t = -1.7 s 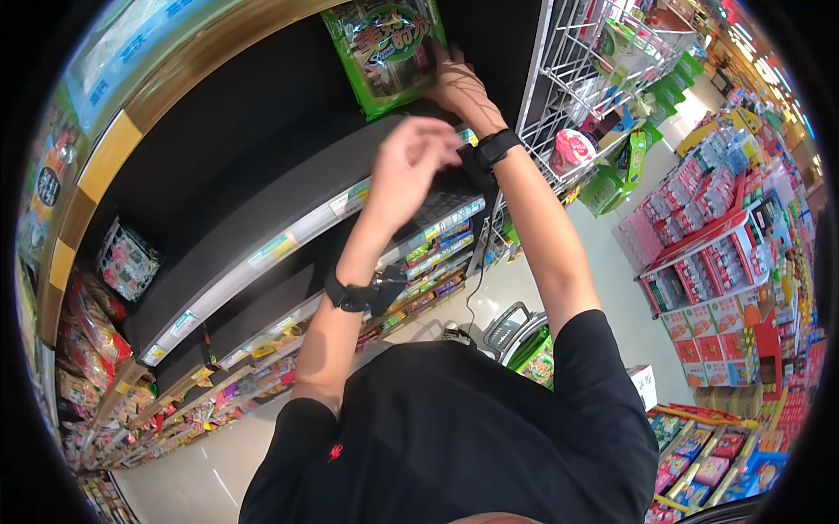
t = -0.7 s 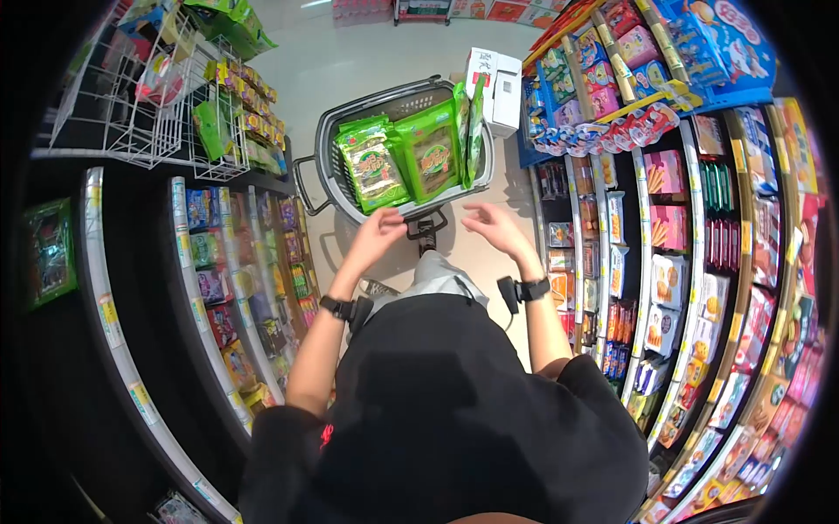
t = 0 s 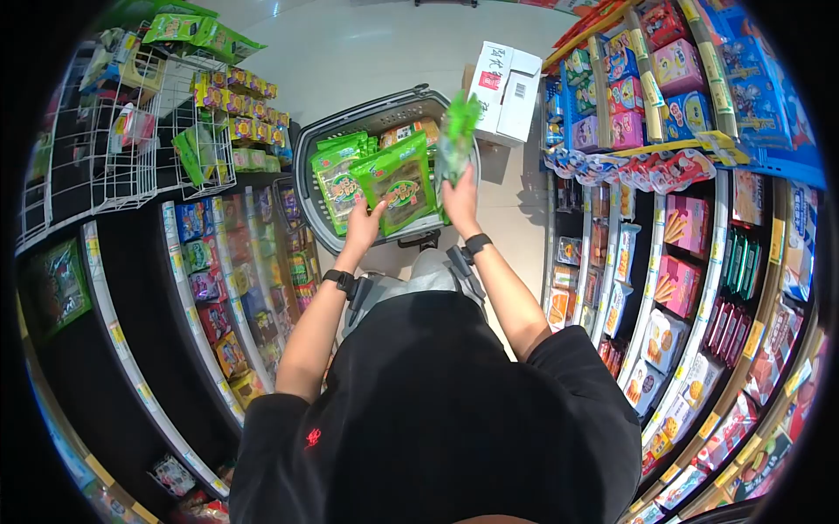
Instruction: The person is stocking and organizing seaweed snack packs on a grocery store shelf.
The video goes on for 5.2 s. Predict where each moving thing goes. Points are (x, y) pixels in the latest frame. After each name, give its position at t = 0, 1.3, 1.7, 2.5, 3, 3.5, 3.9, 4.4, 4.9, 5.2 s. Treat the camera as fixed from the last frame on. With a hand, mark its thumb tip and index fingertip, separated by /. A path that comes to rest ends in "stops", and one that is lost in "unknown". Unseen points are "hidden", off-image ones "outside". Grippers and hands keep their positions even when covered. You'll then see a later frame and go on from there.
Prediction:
green and white seaweed roll bags: (456, 136) (133, 397) (140, 409) (123, 407) (98, 376) (71, 328) (85, 351) stops
stack of green seaweed packs: (397, 185) (347, 214) stops
left hand: (384, 203)/(379, 200) (173, 397)/(161, 383) (167, 412)/(159, 398) (132, 429)/(131, 429) (103, 400)/(103, 392) (75, 341)/(75, 337) (90, 367)/(89, 365) (90, 367)/(89, 367) (105, 379)/(100, 391) (141, 411)/(126, 404)
right hand: (446, 182)/(469, 159) (179, 395)/(150, 392) (170, 402)/(154, 374) (133, 374)/(125, 371) (77, 335)/(71, 330) (67, 307)/(54, 295) (87, 328)/(76, 320) (80, 334)/(66, 323) (77, 337)/(81, 314) (133, 357)/(140, 351)

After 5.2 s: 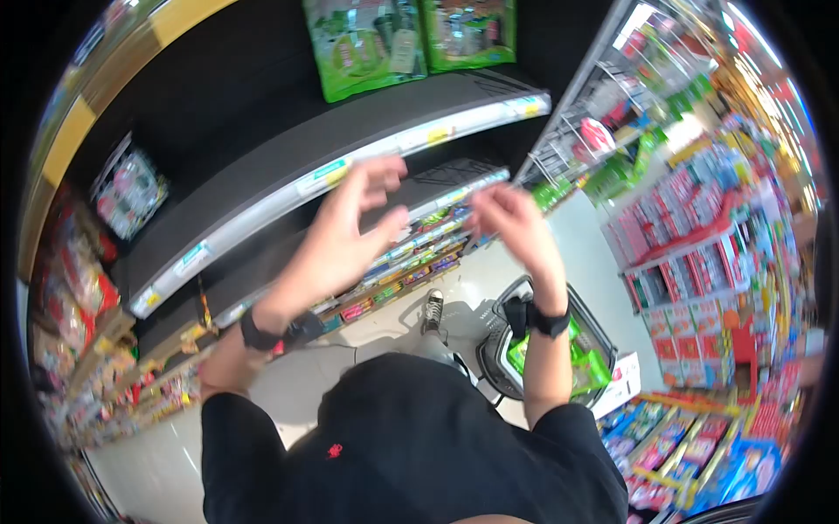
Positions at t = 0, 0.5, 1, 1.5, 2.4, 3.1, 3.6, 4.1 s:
stack of green seaweed packs: (586, 369) (586, 369) (577, 380) (586, 386) (540, 361) (437, 346) (417, 360) (348, 326)
left hand: (406, 216)/(402, 167) (531, 410)/(534, 398) (562, 382)/(558, 361) (568, 385)/(565, 366) (513, 345)/(518, 334) (395, 320)/(409, 323) (386, 365)/(399, 349) (334, 380)/(317, 326)
right hand: (476, 201)/(472, 209) (577, 421)/(574, 409) (571, 399)/(586, 393) (586, 396)/(593, 389) (568, 360)/(563, 356) (481, 339)/(484, 330) (434, 365)/(426, 353) (375, 356)/(381, 309)

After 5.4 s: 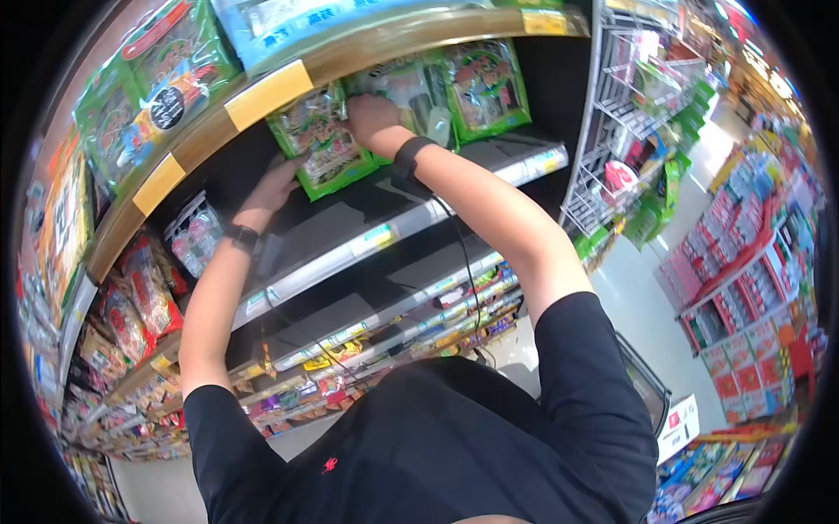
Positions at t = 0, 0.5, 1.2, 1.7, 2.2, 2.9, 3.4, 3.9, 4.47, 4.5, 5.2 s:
stack of green seaweed packs: hidden hidden (609, 448) (616, 432) (670, 431) (573, 442) (411, 370) (311, 157) (321, 153) (322, 154) (328, 157)
left hand: (310, 152)/(311, 147) (293, 164)/(260, 155) (578, 413)/(575, 395) (610, 422)/(607, 410) (659, 435)/(655, 426) (542, 464)/(542, 431) (406, 419)/(393, 379) (304, 182)/(295, 170) (321, 186)/(296, 170) (321, 186)/(294, 171) (493, 405)/(496, 387)
right hand: (349, 123)/(356, 117) (439, 345)/(448, 328) (599, 472)/(628, 454) (612, 447)/(618, 435) (694, 411)/(682, 405) (594, 440)/(568, 439) (441, 381)/(443, 354) (339, 158)/(346, 136) (357, 168)/(372, 155) (360, 171)/(375, 158) (557, 452)/(556, 445)

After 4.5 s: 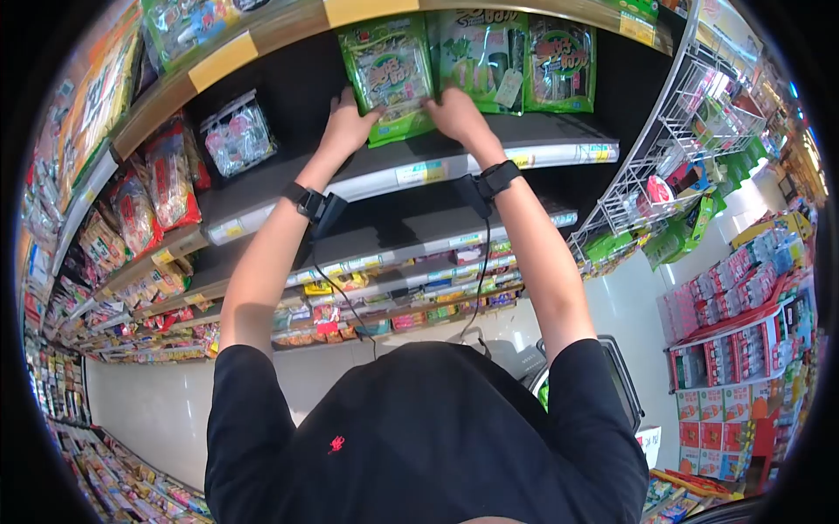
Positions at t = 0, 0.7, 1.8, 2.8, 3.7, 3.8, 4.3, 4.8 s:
stack of green seaweed packs: (585, 383) (585, 383) (588, 395) (478, 354) (299, 103) (307, 98) (315, 92) (316, 91)
left hand: (382, 109)/(358, 88) (491, 367)/(497, 351) (586, 397)/(577, 382) (440, 407)/(453, 351) (293, 119)/(291, 116) (303, 113)/(302, 104) (308, 83)/(308, 84) (301, 92)/(325, 82)
right hand: (424, 105)/(441, 97) (535, 433)/(535, 426) (595, 401)/(588, 402) (505, 358)/(487, 352) (301, 84)/(313, 71) (307, 83)/(324, 65) (323, 75)/(346, 36) (386, 108)/(425, 81)

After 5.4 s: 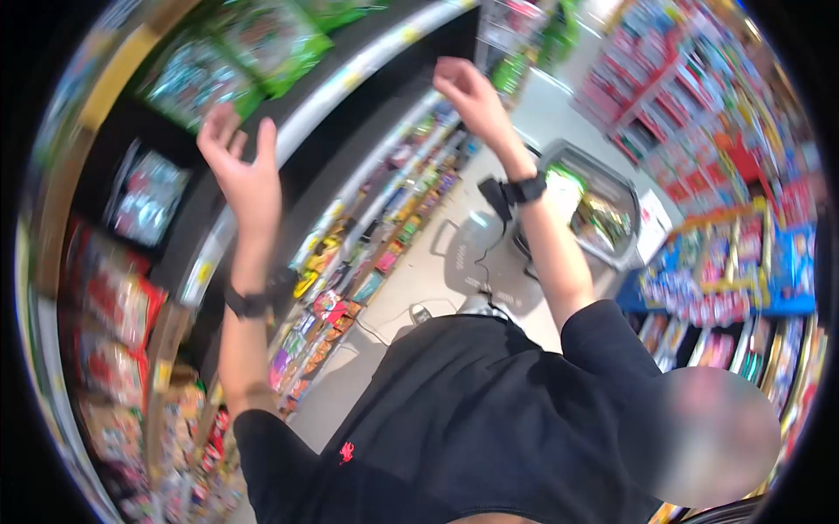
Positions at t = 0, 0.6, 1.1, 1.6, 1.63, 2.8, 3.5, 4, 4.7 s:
green windowed seaweed packs: hidden (586, 186) (559, 198) (621, 192) (627, 194) (333, 28) (278, 38) (284, 41) (284, 41)
green windowed seaweed packs: hidden hidden hidden (605, 186) (611, 187) (229, 136) (176, 140) (220, 273) (395, 224)
left hand: (269, 121)/(220, 110) (580, 202)/(561, 189) (566, 199)/(554, 200) (610, 212)/(595, 188) (615, 216)/(600, 189) (213, 167)/(213, 162) (172, 151)/(169, 152) (221, 315)/(217, 300) (371, 260)/(373, 245)
right hand: (437, 83)/(444, 62) (610, 220)/(606, 221) (560, 202)/(564, 208) (619, 208)/(615, 214) (624, 210)/(616, 214) (355, 23)/(346, 19) (300, 30)/(298, 4) (264, 85)/(260, 62) (438, 206)/(422, 205)

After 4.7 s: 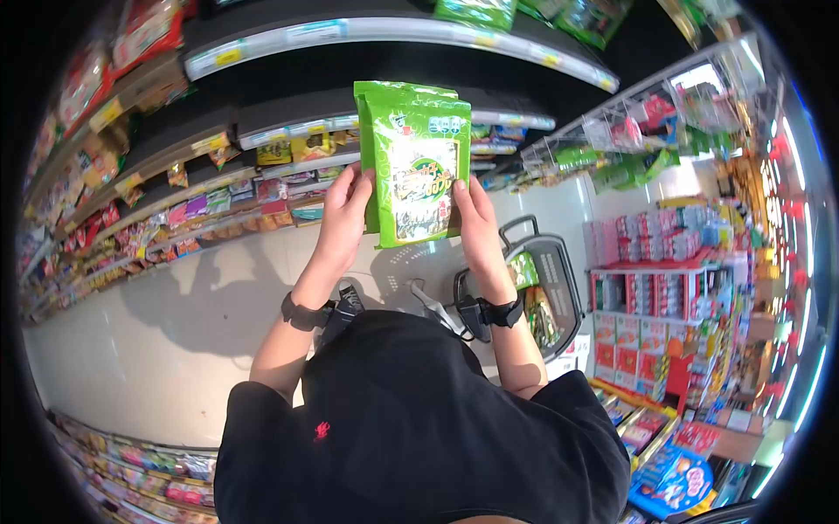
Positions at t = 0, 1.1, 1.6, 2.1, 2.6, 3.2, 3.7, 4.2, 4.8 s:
green windowed seaweed packs: (416, 165) (403, 182) outside outside stops
stack of green seaweed packs: (523, 270) (523, 270) (523, 270) (523, 270) (523, 270) (521, 275) (536, 284) (560, 268) (503, 160)
light green seaweed crisp pack: hidden hidden hidden hidden hidden hidden hidden (554, 239) (409, 123)
left hand: (371, 172)/(382, 164) (392, 236)/(369, 194) (210, 43)/(165, 9) (253, 24)/(240, 9) (503, 232)/(507, 223) (526, 272)/(520, 265) (531, 286)/(526, 269) (545, 245)/(544, 238) (380, 135)/(386, 133)
right hand: (459, 184)/(445, 174) (437, 208)/(433, 180) outside outside (516, 303)/(516, 301) (521, 278)/(516, 285) (538, 289)/(529, 288) (558, 285)/(548, 274) (521, 177)/(495, 164)

